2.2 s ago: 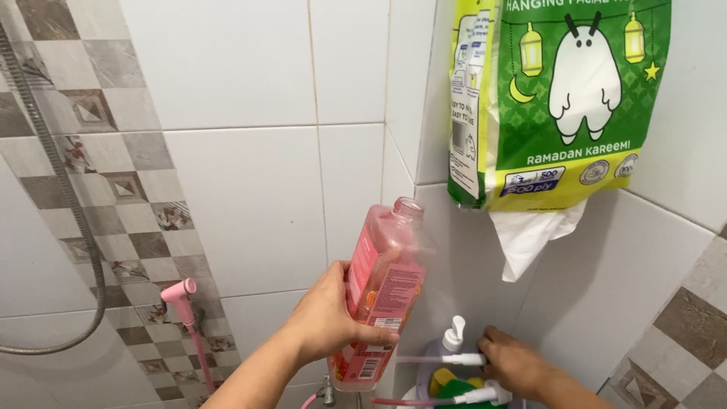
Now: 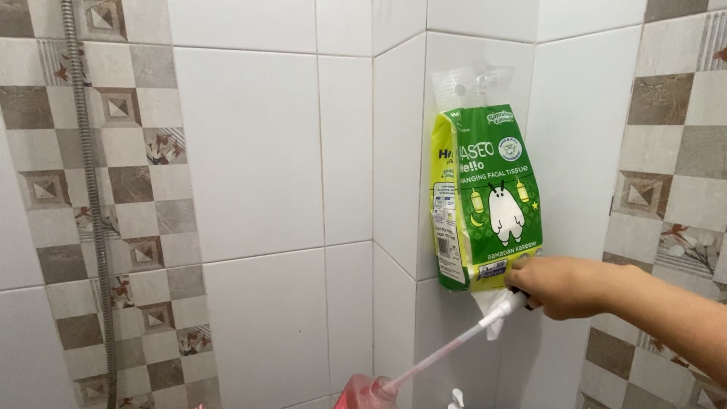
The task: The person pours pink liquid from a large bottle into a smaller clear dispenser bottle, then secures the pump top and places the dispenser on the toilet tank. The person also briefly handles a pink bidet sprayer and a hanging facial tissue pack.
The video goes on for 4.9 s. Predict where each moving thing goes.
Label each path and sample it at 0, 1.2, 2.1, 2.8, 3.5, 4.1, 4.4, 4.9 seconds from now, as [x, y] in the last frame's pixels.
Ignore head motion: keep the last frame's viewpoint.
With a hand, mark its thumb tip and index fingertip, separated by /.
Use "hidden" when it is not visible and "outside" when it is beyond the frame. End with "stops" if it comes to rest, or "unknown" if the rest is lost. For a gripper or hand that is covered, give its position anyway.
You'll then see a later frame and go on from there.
large pink soap bottle: [366, 396] [382, 370] [381, 364] [406, 386] [388, 384] [395, 379] [397, 385] [397, 390]
black pump top with tube: [500, 311] [398, 318] [426, 300] [471, 325] [433, 307] stops
left hand: [378, 375]/[368, 389] outside/[366, 367] outside/[359, 339] outside/[386, 359] outside/[367, 355] outside/[370, 353] outside/[376, 364] outside/[379, 371]
right hand: [541, 296]/[530, 303] [406, 324]/[395, 314] [392, 271]/[407, 295] [437, 338]/[457, 312] [432, 343]/[442, 303] [474, 335]/[408, 291] [443, 303]/[438, 298] [448, 303]/[445, 295]

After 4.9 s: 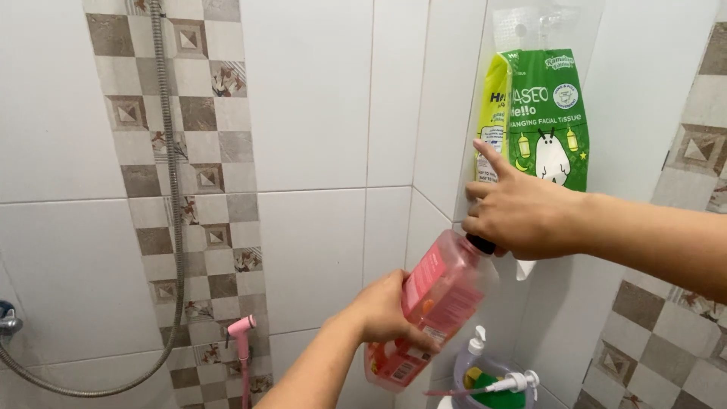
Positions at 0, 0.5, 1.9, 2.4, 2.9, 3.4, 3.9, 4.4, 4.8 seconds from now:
large pink soap bottle: [434, 307] [437, 302] outside outside outside outside outside outside outside
black pump top with tube: [480, 242] [480, 241] hidden outside outside outside outside outside outside
left hand: [437, 351]/[416, 292] [441, 349]/[412, 288] outside outside outside outside outside outside [403, 393]/[387, 401]
right hand: [491, 237]/[489, 230] [487, 238]/[486, 231] outside outside outside outside outside outside [535, 383]/[531, 355]

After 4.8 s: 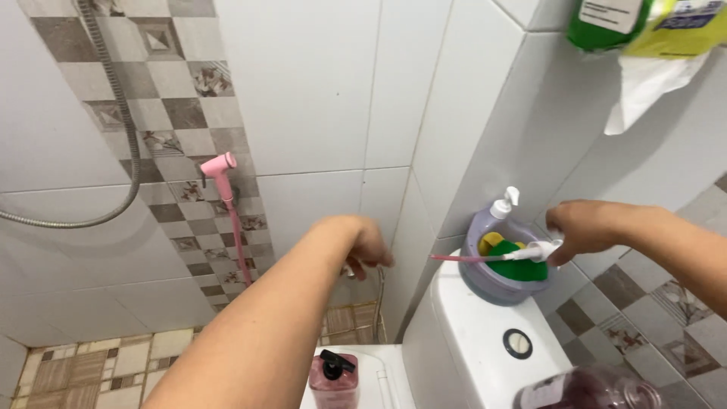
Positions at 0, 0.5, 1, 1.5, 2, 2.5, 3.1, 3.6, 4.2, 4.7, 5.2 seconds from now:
white pump top with tube: [528, 253] [519, 260] [509, 264] [540, 263] outside outside outside outside [667, 407] [657, 405] [644, 399]
left hand: [392, 268]/[373, 272] [408, 260]/[388, 269] [383, 270]/[364, 278] [365, 246]/[356, 258] [416, 213]/[407, 220] [494, 303]/[491, 302] [531, 315]/[528, 315] [547, 328]/[539, 328] outside/[559, 343] outside/[598, 365] outside/[597, 359]
right hand: [546, 266]/[548, 236] [535, 276]/[518, 244] [539, 268]/[520, 256] [573, 277]/[555, 263] outside outside outside outside outside/[664, 387] [627, 384]/[657, 402] outside/[634, 381]

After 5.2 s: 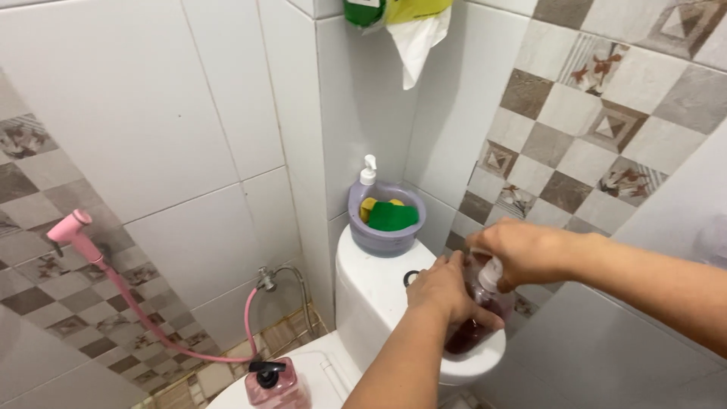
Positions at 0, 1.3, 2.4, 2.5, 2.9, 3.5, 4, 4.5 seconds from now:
white pump top with tube: [490, 274] [498, 275] [496, 257] [496, 258] [497, 258] [497, 255] [494, 252] [500, 258]
left hand: [499, 328]/[463, 260] [498, 326]/[466, 265] [496, 321]/[466, 258] [497, 323]/[467, 258] [498, 324]/[467, 258] [496, 317]/[468, 261] [487, 317]/[468, 255] [496, 323]/[473, 258]
right hand: [503, 283]/[486, 264] [475, 275]/[492, 264] [473, 281]/[480, 241] [474, 280]/[478, 245] [470, 278]/[479, 249] [476, 270]/[478, 249] [470, 270]/[487, 262] [476, 273]/[489, 260]

